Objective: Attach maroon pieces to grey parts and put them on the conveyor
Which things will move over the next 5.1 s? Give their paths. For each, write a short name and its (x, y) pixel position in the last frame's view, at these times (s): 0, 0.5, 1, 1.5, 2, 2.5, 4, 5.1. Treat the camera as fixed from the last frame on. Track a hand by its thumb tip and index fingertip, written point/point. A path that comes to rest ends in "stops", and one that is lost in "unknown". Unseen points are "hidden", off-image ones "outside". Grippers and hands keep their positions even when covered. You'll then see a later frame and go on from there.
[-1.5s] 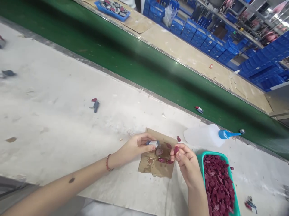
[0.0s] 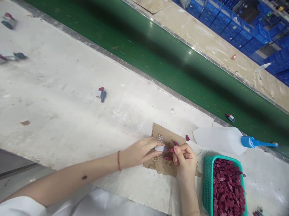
grey plastic part: (160, 149) (160, 150) (159, 151) (161, 151) (180, 84) (214, 100) stops
maroon piece: (171, 151) (165, 151) (164, 150) (168, 154) (182, 82) (214, 96) stops
left hand: (161, 152)/(164, 149) (161, 153)/(164, 152) (160, 154)/(163, 153) (162, 153)/(164, 150) (162, 84)/(162, 76) (161, 85)/(161, 83) (159, 88)/(161, 86) (159, 87)/(161, 86)
right hand: (175, 145)/(176, 155) (170, 145)/(170, 155) (167, 146)/(168, 157) (175, 149)/(169, 155) outside outside (227, 183)/(222, 176) (250, 182)/(244, 177)

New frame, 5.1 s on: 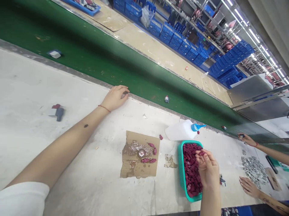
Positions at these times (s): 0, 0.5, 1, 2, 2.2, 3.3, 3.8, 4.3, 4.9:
grey plastic part: (55, 54) (55, 54) (55, 54) (55, 54) (93, 68) (132, 148) (132, 155) (130, 158) (134, 164)
maroon piece: (201, 154) (144, 151) (139, 150) (148, 145) (148, 146) (147, 150) (139, 156) (137, 158) (143, 163)
left hand: (127, 95)/(130, 93) (127, 94)/(130, 92) (127, 93)/(130, 92) (124, 90)/(126, 85) (114, 83)/(110, 72) (135, 151)/(132, 148) (135, 160)/(130, 155) (134, 162)/(131, 159) (134, 169)/(135, 165)
right hand: (202, 153)/(200, 151) (147, 151)/(144, 154) (144, 150)/(141, 154) (152, 145)/(150, 146) (152, 146)/(150, 147) (150, 150)/(147, 151) (142, 156)/(139, 157) (140, 160)/(135, 162) (148, 162)/(141, 160)

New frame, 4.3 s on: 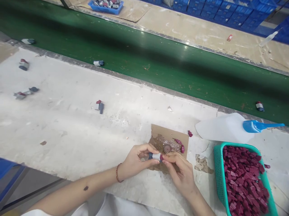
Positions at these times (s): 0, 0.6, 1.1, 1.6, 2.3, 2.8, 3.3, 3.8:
grey plastic part: (155, 157) (159, 165) (164, 139) (156, 75) (172, 80) stops
maroon piece: (162, 158) (169, 168) (172, 138) (164, 76) (179, 81) stops
grey plastic part: (98, 63) (98, 63) (98, 63) (98, 63) (122, 63) (138, 115) (153, 142) (154, 146)
maroon piece: hidden hidden hidden (217, 168) (168, 161) (163, 155) (161, 152) (165, 150)
left hand: (159, 162)/(156, 156) (160, 168)/(161, 164) (161, 136)/(162, 132) (162, 82)/(163, 80) (136, 71)/(137, 70) (154, 114)/(154, 114) (160, 145)/(161, 137) (160, 154)/(165, 139)
right hand: (165, 160)/(160, 162) (175, 166)/(166, 161) (237, 171)/(231, 166) (216, 160)/(207, 151) (171, 149)/(172, 156) (169, 147)/(170, 156) (168, 149)/(169, 157) (171, 146)/(172, 154)

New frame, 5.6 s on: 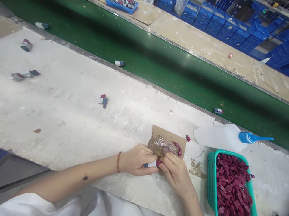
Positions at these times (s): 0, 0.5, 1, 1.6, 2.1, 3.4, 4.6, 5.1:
grey plastic part: (150, 164) (156, 168) (160, 124) (220, 104) stops
maroon piece: (158, 163) (163, 169) (166, 122) (224, 109) stops
grey plastic part: (120, 63) (120, 63) (120, 63) (147, 78) hidden (189, 157) (164, 128) (159, 132)
maroon piece: hidden hidden hidden (225, 173) (232, 175) (197, 159) (181, 148) (166, 152)
left hand: (160, 170)/(147, 169) (160, 171)/(150, 169) (158, 125)/(159, 124) (151, 80)/(151, 73) (145, 74)/(147, 73) (192, 156)/(187, 160) (167, 131)/(164, 128) (163, 141)/(164, 127)
right hand: (161, 163)/(159, 171) (161, 167)/(158, 171) (222, 174)/(216, 170) (230, 170)/(221, 168) (238, 172)/(230, 168) (201, 153)/(192, 152) (185, 150)/(180, 148) (169, 152)/(165, 157)

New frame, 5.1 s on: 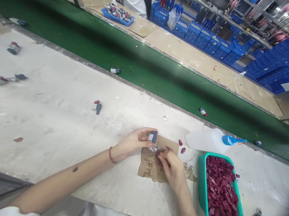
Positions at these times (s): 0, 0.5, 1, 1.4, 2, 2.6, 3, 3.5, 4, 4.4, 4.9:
grey plastic part: (153, 137) (151, 142) (155, 154) (154, 157) (153, 159) (159, 124) (149, 83) (158, 86) stops
maroon piece: (159, 156) (161, 156) (166, 158) (163, 158) (161, 159) (167, 123) (154, 83) (166, 87) stops
grey plastic part: (115, 71) (115, 71) (115, 71) (115, 71) (115, 71) (115, 71) (115, 71) (176, 96) (162, 135) (153, 142) (150, 146)
maroon piece: hidden hidden hidden hidden hidden hidden hidden (195, 169) (169, 156) (160, 155) (161, 156)
left hand: (156, 145)/(158, 132) (157, 141)/(150, 151) (159, 157)/(156, 158) (160, 161)/(155, 163) (158, 163)/(155, 163) (150, 124)/(149, 123) (145, 85)/(145, 80) (164, 97)/(166, 91) (161, 141)/(158, 131) (157, 152)/(158, 141) (155, 146)/(153, 154)
right hand: (162, 156)/(159, 161) (163, 156)/(161, 163) (170, 158)/(169, 160) (166, 159)/(165, 161) (161, 160)/(160, 160) (206, 177)/(202, 171) (215, 185)/(209, 181) (198, 169)/(190, 163) (168, 153)/(170, 155) (162, 154)/(161, 161) (162, 154)/(161, 162)

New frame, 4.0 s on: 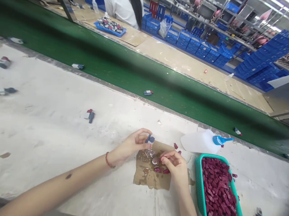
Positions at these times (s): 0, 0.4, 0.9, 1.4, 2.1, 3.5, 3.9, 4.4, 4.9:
grey plastic part: (150, 139) (144, 147) (141, 150) (146, 156) (146, 159) (149, 164) (152, 160) (138, 93) (143, 94)
maroon piece: (163, 160) (154, 159) (156, 160) (156, 160) (156, 163) (153, 164) (157, 161) (142, 92) (146, 95)
grey plastic part: (78, 66) (78, 66) (78, 66) (78, 66) (78, 66) (78, 66) (78, 66) (78, 66) (153, 98)
left hand: (154, 145)/(151, 135) (150, 157)/(152, 145) (148, 151)/(148, 159) (149, 160)/(151, 159) (151, 165)/(150, 160) (150, 169)/(155, 163) (150, 164)/(157, 157) (140, 95)/(140, 90) (148, 99)/(149, 97)
right hand: (162, 156)/(164, 159) (156, 158)/(156, 165) (157, 158)/(156, 167) (158, 158)/(158, 165) (159, 165)/(161, 167) (155, 164)/(157, 169) (168, 163)/(165, 164) (203, 164)/(202, 162) (209, 166)/(205, 165)

